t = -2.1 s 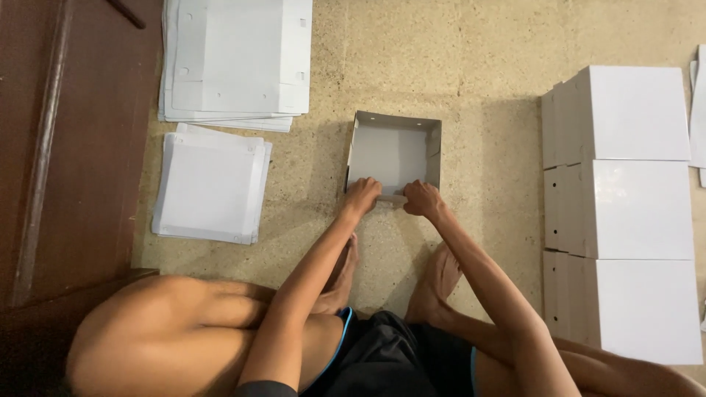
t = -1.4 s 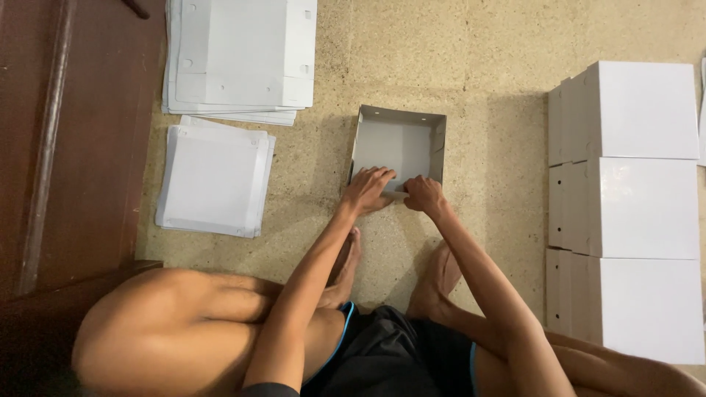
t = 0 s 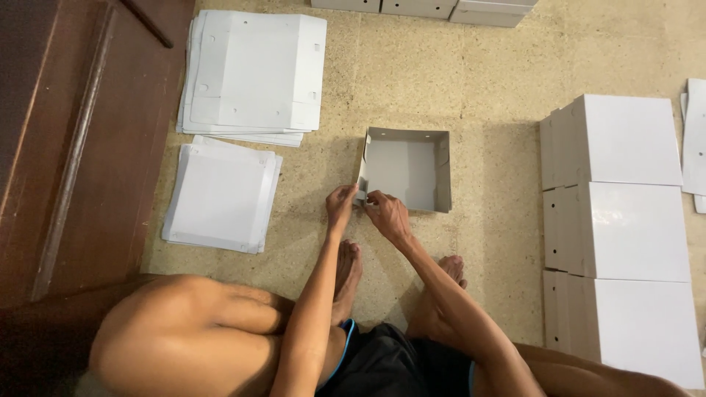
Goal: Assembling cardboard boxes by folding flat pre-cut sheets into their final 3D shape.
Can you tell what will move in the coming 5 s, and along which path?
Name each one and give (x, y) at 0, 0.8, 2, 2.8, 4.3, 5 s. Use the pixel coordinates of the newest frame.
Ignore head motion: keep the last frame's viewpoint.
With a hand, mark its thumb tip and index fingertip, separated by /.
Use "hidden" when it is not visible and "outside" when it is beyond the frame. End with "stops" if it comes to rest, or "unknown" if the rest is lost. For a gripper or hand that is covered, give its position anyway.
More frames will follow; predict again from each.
left hand: (356, 185)/(356, 189) (363, 193)/(359, 190) (364, 197)/(361, 192) (361, 195)/(357, 191) (374, 193)/(368, 191) (391, 195)/(388, 194)
right hand: (367, 208)/(369, 199) (368, 207)/(370, 196) (368, 207)/(369, 193) (367, 204)/(366, 192) (377, 207)/(376, 200) (436, 217)/(429, 212)

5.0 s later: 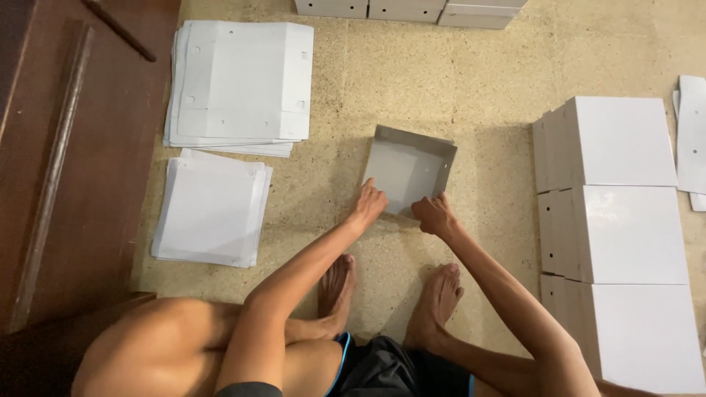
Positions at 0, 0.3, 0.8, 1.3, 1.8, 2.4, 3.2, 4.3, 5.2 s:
open cardboard box with grey interior: (407, 172) (406, 172) (407, 169) (399, 175) (381, 181) (378, 184) (372, 187) (366, 187) (370, 175)
left hand: (382, 202)/(379, 200) (379, 198)/(378, 205) (378, 197)/(379, 202) (382, 213)/(385, 209) (367, 239)/(366, 219) (368, 241)/(372, 221) (374, 230)/(375, 218) (410, 230)/(404, 208) (391, 217)/(396, 211)
right hand: (427, 223)/(421, 219) (422, 216)/(419, 214) (418, 213)/(414, 203) (390, 236)/(398, 222) (388, 226)/(388, 226) (406, 221)/(405, 217) (374, 238)/(376, 227) (410, 213)/(408, 219) (409, 214)/(407, 210)

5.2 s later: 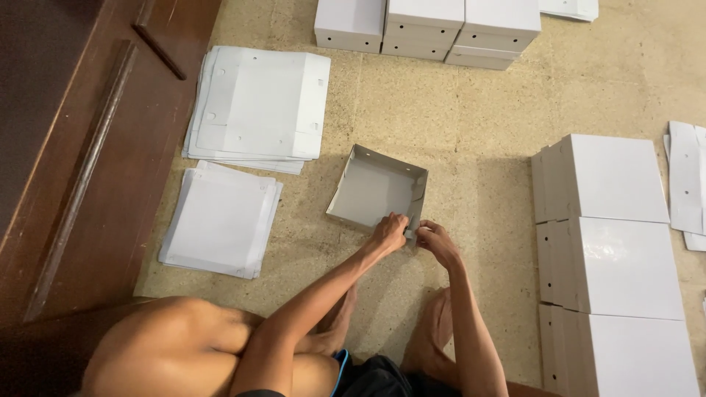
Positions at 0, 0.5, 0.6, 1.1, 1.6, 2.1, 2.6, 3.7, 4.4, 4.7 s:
open cardboard box with grey interior: (378, 192) (380, 187) (380, 188) (380, 188) (383, 186) (384, 186) (385, 186) (392, 183) stops
right hand: (415, 232)/(413, 227) (404, 234)/(410, 226) (403, 235)/(410, 226) (402, 237)/(408, 229) (401, 234)/(405, 228) (401, 235)/(404, 229) (402, 235)/(403, 231) (402, 231)/(406, 228) (400, 225)/(403, 227) (396, 228)/(398, 225)

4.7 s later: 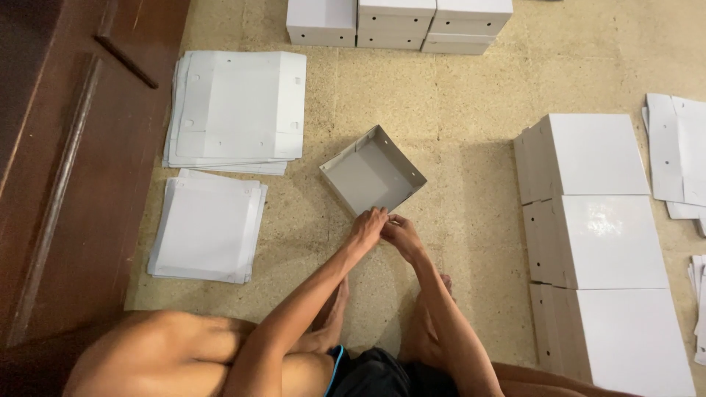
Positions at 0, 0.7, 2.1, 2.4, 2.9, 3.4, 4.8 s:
open cardboard box with grey interior: (373, 175) (372, 192) (359, 195) (375, 207) (379, 213) (378, 217) (369, 175)
left hand: (379, 223)/(381, 217) (366, 223)/(366, 225) (389, 239)/(385, 224) (413, 246)/(405, 225) (352, 193)/(324, 176) (341, 193)/(327, 183) (340, 203)/(323, 203)
right hand: (378, 222)/(381, 220) (395, 231)/(390, 227) (398, 193)/(418, 184) (412, 208)/(417, 188) (408, 194)/(417, 185) (409, 193)/(414, 192) (402, 186)/(420, 185)

